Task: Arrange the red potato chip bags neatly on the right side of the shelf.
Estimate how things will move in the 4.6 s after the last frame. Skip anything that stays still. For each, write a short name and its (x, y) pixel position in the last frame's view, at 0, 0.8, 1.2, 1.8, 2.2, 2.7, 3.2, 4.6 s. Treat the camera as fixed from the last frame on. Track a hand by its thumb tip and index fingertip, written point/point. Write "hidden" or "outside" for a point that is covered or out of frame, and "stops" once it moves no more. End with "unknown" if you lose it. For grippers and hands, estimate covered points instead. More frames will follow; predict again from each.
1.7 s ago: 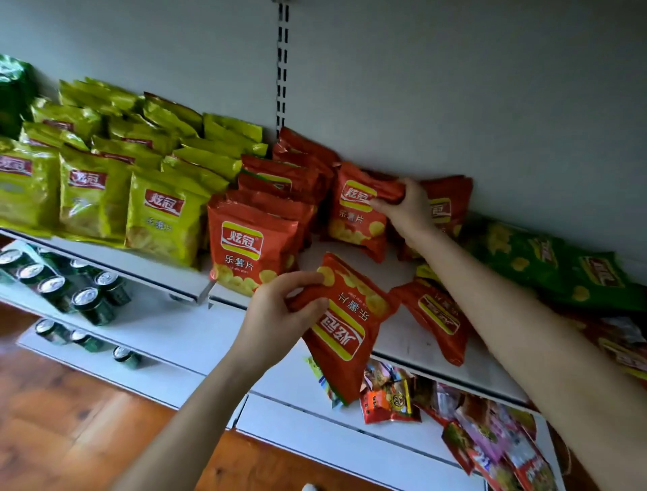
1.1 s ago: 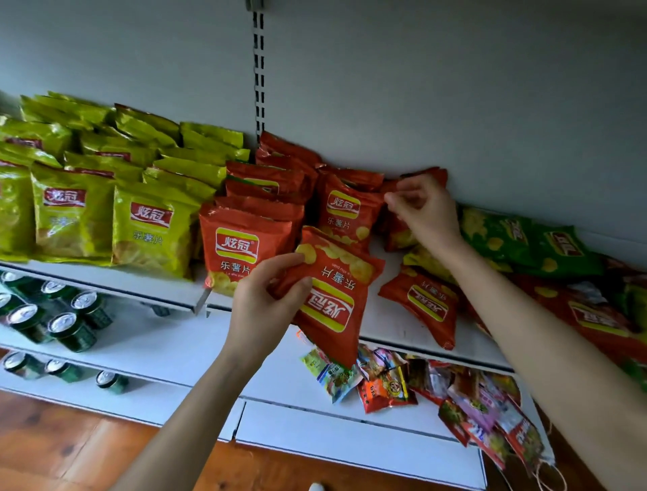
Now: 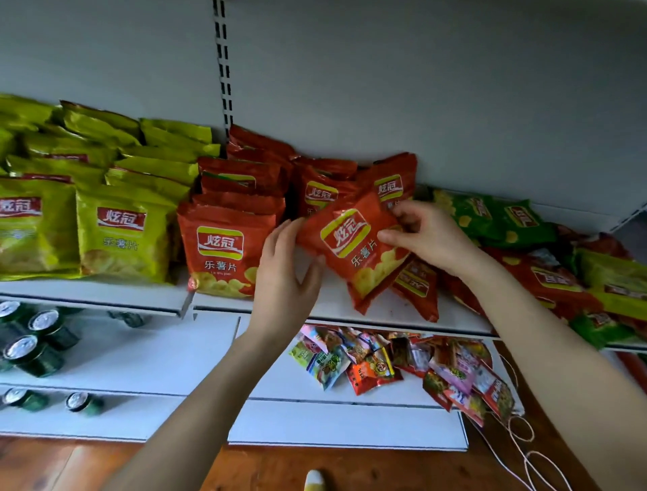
red chip bag: (356, 246) (331, 215) (319, 212) (319, 212) (319, 212) (319, 212) hidden hidden
red chip bag: (390, 185) (389, 193) (403, 173) (404, 206) (378, 212) (369, 207) (322, 231) (318, 222)
red chip bag: hidden hidden (406, 161) (406, 161) (406, 161) (406, 161) (380, 187) (390, 254)
left hand: (318, 258)/(299, 220) (306, 247)/(293, 211) (310, 245)/(288, 209) (389, 225)/(367, 211) (354, 228)/(341, 213) (336, 251)/(313, 230) (320, 294)/(331, 254) (343, 257)/(340, 251)
right hand: (374, 232)/(375, 216) (406, 175)/(420, 163) (424, 162)/(436, 158) (434, 199)/(437, 191) (384, 250)/(388, 232) (408, 192)/(417, 177) (389, 161)/(389, 155) (432, 234)/(438, 222)

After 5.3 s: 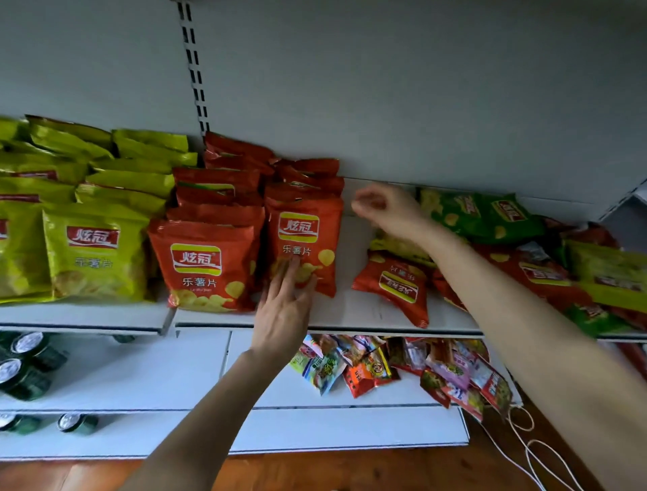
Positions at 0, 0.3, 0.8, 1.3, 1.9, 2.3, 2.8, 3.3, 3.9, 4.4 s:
red chip bag: (302, 241) (301, 227) stops
red chip bag: (395, 285) (398, 281) (450, 267) (451, 260) (499, 236) (398, 245) (303, 286) (244, 365) (225, 364) (229, 357)
red chip bag: (536, 275) (536, 275) (536, 275) (523, 267) (506, 255) (449, 232) (372, 273) (323, 259) (302, 266) (296, 268)
left hand: (299, 319)/(311, 287) (309, 297)/(311, 282) (424, 286)/(416, 246) (422, 260)/(409, 242) (476, 236)/(452, 223) (404, 241)/(365, 233) (332, 291)/(288, 278) (267, 366)/(233, 352) (248, 370)/(216, 350) (253, 369)/(222, 343)
right hand: (350, 204)/(350, 194) (390, 307)/(390, 288) (479, 251)/(473, 255) (512, 271)/(542, 253) (497, 282)/(508, 234) (470, 255)/(474, 236) (428, 250)/(416, 234) (326, 274)/(339, 244) (302, 278)/(324, 248) (287, 277)/(304, 238)

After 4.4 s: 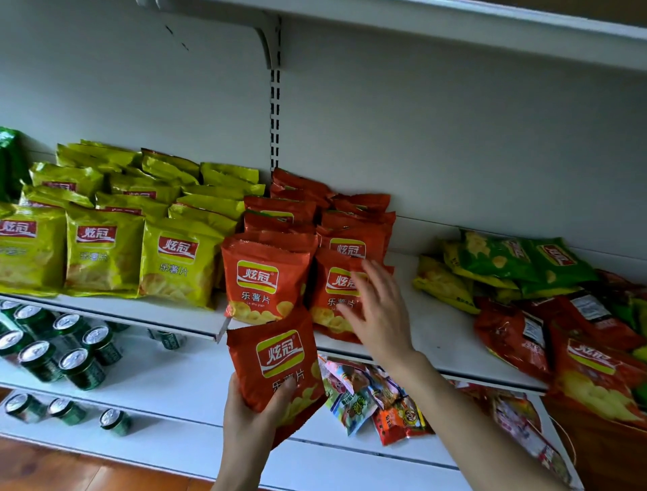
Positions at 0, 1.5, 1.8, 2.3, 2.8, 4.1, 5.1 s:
red chip bag: (278, 368) (523, 235) (501, 195) (442, 218) (458, 244) stops
yellow chip bag: (445, 283) (445, 283) (445, 283) (469, 293) (458, 293) (411, 327) (418, 296)
green chip bag: (495, 258) (495, 258) (495, 258) (495, 258) (495, 258) (450, 337) (468, 317)
yellow chip bag: (470, 271) (470, 271) (470, 271) (470, 271) (470, 271) (470, 271) (529, 230)
left hand: (296, 384)/(270, 355) (428, 305)/(413, 288) (458, 275)/(428, 254) (467, 277)/(446, 265) (440, 288)/(434, 273) (452, 333)/(426, 327) (451, 322)/(423, 305)
right hand: (334, 301)/(354, 266) (516, 232)/(538, 223) (490, 192)/(507, 185) (431, 212)/(439, 199) (473, 232)/(470, 213) (469, 367)/(451, 340) (564, 245)/(568, 249)

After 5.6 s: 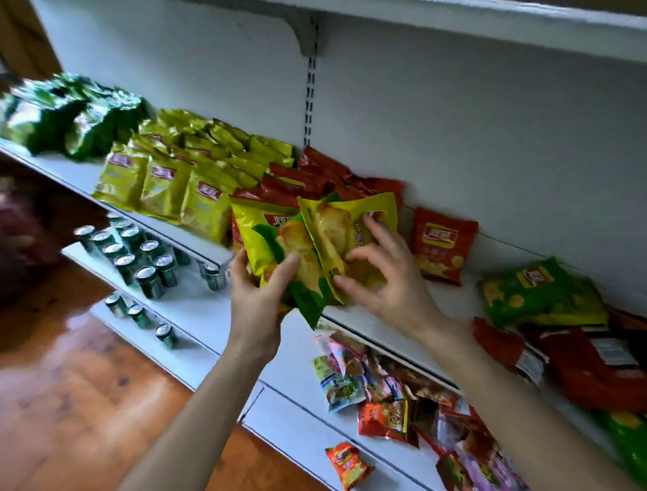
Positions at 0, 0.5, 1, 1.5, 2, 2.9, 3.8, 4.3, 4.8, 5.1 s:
yellow chip bag: (259, 231) outside outside outside outside (14, 101) (21, 94) (17, 99) outside outside
green chip bag: (295, 268) outside outside outside outside (29, 123) (40, 115) (29, 119) (77, 108) (70, 135)
yellow chip bag: (350, 241) (95, 231) (42, 219) (50, 167) (52, 150) (176, 130) (132, 106) stops
left hand: (297, 255)/(272, 238) (14, 245)/outside outside outside outside (17, 128)/(18, 118) (30, 118)/(27, 108) (21, 122)/(18, 112) outside outside
right hand: (336, 277)/(343, 265) (63, 210)/(81, 171) (34, 184)/(44, 176) (49, 146)/(67, 139) (16, 135)/(35, 134) (161, 113)/(171, 101) (75, 97)/(82, 105) (56, 107)/(58, 102) (86, 89)/(86, 88) (69, 112)/(84, 105)

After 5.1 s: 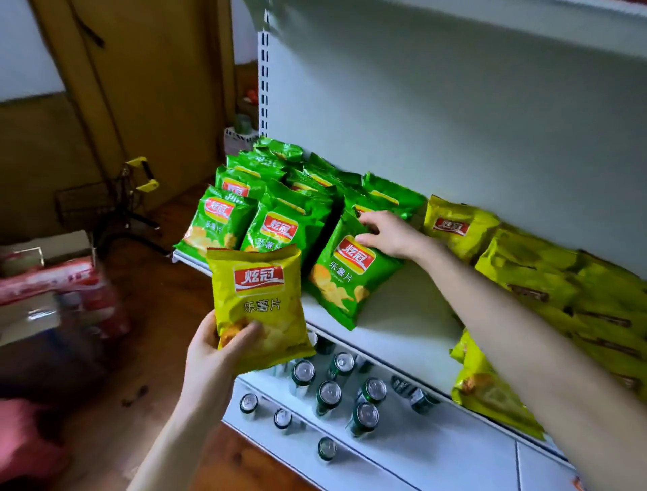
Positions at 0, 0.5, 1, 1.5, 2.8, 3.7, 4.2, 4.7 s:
yellow chip bag: (260, 306) (276, 325) (272, 326) (365, 315) (431, 250) stops
green chip bag: (351, 267) (344, 279) (351, 257) (342, 257) (342, 257) (342, 257) (342, 257) hidden
left hand: (264, 328)/(251, 311) (279, 345)/(268, 325) (267, 346)/(259, 321) (364, 326)/(355, 295) (448, 380)/(438, 373) outside outside outside
right hand: (355, 235)/(357, 215) (341, 292)/(346, 270) (344, 285)/(345, 256) (391, 279)/(389, 268) (617, 275)/(609, 274) outside outside outside

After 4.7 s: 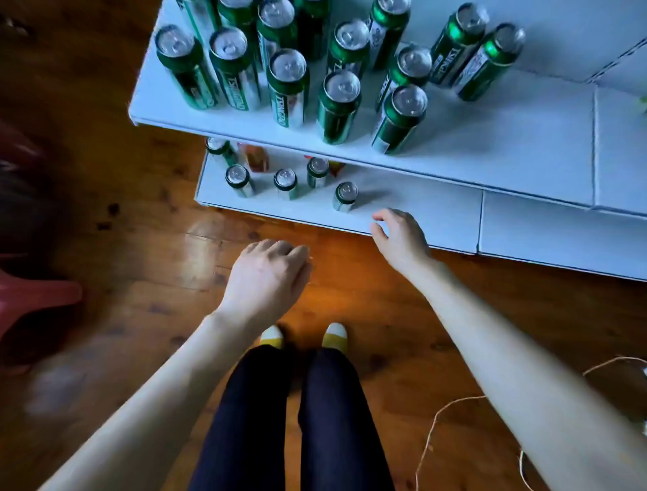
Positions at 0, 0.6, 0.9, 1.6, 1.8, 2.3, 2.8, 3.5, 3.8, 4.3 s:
red chip bag: (334, 167) (331, 157) (330, 150) (412, 261) (517, 288) hidden hidden hidden hidden outside
left hand: (306, 261)/(293, 265) (307, 230)/(301, 228) (307, 225)/(299, 225) (376, 258)/(367, 238) (513, 261)/(475, 187) unknown
right hand: (376, 220)/(376, 216) (343, 162)/(348, 158) (333, 160)/(342, 148) (424, 273)/(442, 242) (541, 303)/(587, 240) unknown

